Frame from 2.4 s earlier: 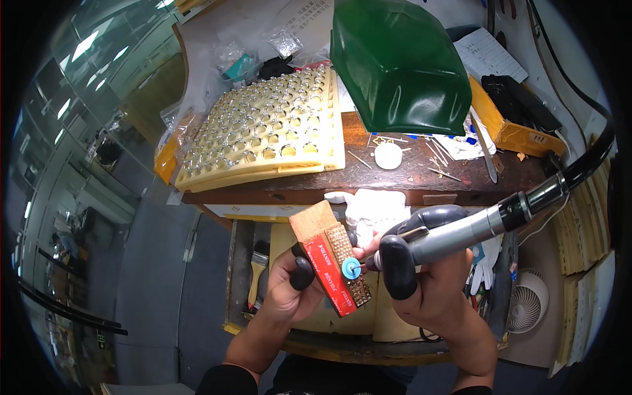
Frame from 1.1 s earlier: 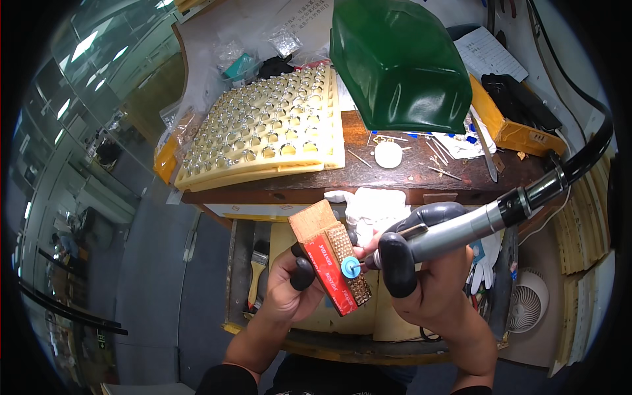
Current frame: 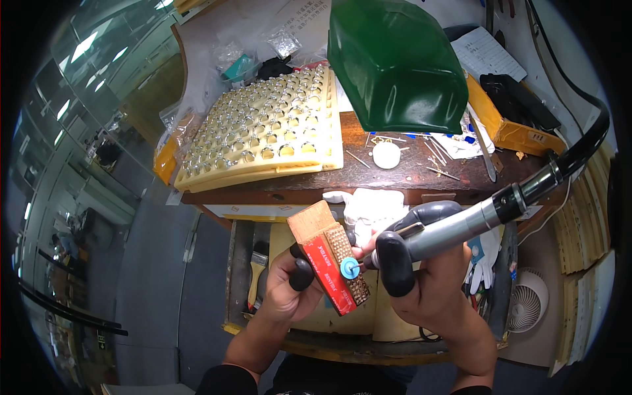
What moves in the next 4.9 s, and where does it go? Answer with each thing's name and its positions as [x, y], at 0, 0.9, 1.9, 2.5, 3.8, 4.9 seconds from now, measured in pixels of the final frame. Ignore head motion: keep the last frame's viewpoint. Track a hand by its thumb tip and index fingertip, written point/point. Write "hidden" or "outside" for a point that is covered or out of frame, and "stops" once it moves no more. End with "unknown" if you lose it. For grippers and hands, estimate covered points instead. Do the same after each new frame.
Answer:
left hand: [299, 271]/[331, 239] [299, 271]/[329, 241] [301, 272]/[327, 238] [288, 246]/[327, 233] stops
right hand: [382, 244]/[380, 241] [383, 249]/[379, 245] [383, 249]/[384, 246] [385, 245]/[381, 241] [354, 248]/[384, 241] [370, 241]/[372, 244]

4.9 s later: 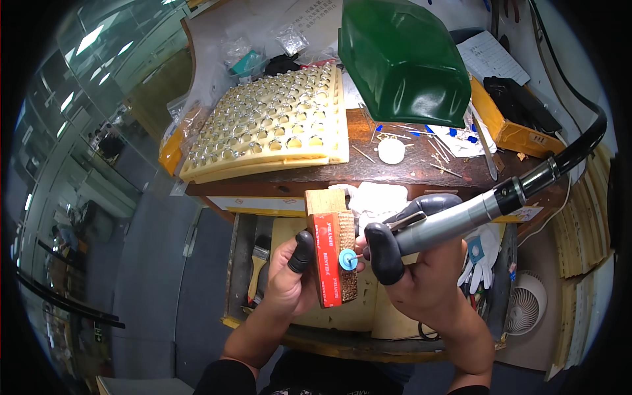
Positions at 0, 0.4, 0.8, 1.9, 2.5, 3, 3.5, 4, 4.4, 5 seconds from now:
wooden block with red label and metal studs: [332, 249] [332, 249] [332, 249] [331, 249] [332, 249] [332, 249] [331, 249] [325, 255] [323, 272] [336, 271]
gray rotary handpiece with blue wheel: [450, 222] [448, 223] [448, 223] [448, 222] [447, 223] [447, 224] [455, 225] [543, 322] [521, 318] [515, 278]
left hand: [298, 236]/[337, 226] [297, 238]/[337, 227] [297, 238]/[337, 227] [297, 238]/[335, 226] [296, 239]/[337, 226] [297, 240]/[336, 223] [296, 239]/[334, 225] [290, 242]/[330, 232] [299, 256]/[328, 256] [315, 252]/[342, 255]
right hand: [374, 232]/[376, 235] [369, 235]/[374, 236] [369, 237]/[375, 236] [371, 235]/[375, 237] [370, 234]/[376, 235] [372, 236]/[375, 235] [378, 237]/[384, 239] [522, 323]/[529, 307] [511, 332]/[511, 315] [504, 287]/[506, 276]

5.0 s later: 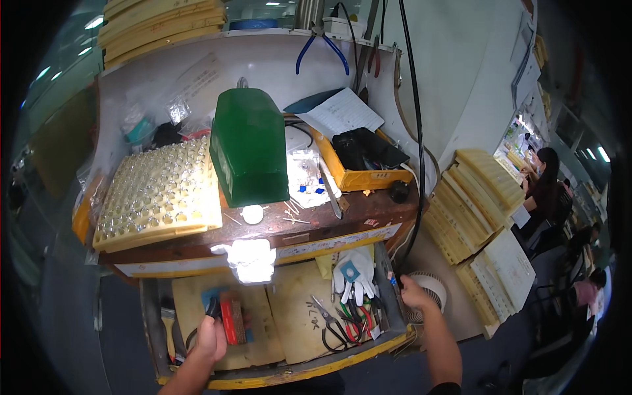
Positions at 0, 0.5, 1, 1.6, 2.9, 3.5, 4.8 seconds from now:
light blue face mask: hidden hidden hidden hidden [424, 71] [419, 282] [314, 337]
left hand: [211, 304]/[234, 303] [210, 308]/[226, 304] [206, 307]/[224, 303] [205, 307]/[225, 304] [235, 320]/[234, 312] [227, 333]/[220, 316] [274, 364]/[273, 351]
right hand: [393, 290]/[392, 281] [411, 186]/[413, 167] [370, 150]/[383, 127] [362, 143]/[379, 128] [440, 85]/[451, 87] [418, 303]/[413, 289] [346, 346]/[349, 337]

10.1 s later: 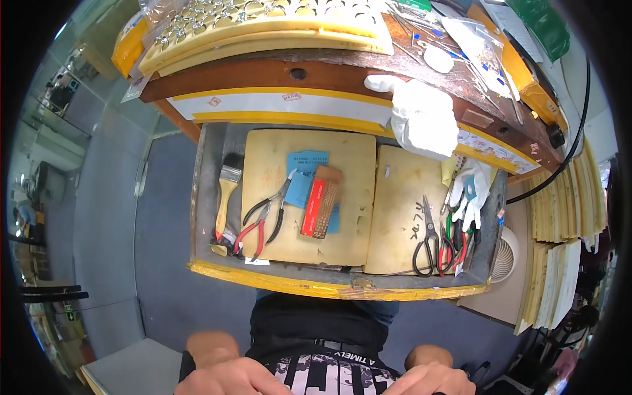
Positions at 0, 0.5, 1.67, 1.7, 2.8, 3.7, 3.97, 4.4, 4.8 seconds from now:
wooden block with red label and metal studs: [321, 201] [321, 201] [315, 209] [314, 206] [372, 154] stops
gray rotary handpiece with blue wheel: hidden hidden [502, 296] [505, 301] [516, 197] [518, 190] stops
left hand: outside [300, 208]/[295, 200] [291, 207]/[314, 186] [275, 197]/[313, 180] [341, 148]/[363, 125] [350, 149]/[369, 126] [346, 150]/[368, 124] stops
right hand: outside outside [503, 299]/[499, 297] [503, 307]/[498, 307] [435, 191]/[442, 154] [453, 182]/[440, 173] [453, 177]/[440, 170] [452, 178]/[454, 156] [451, 174]/[441, 164]

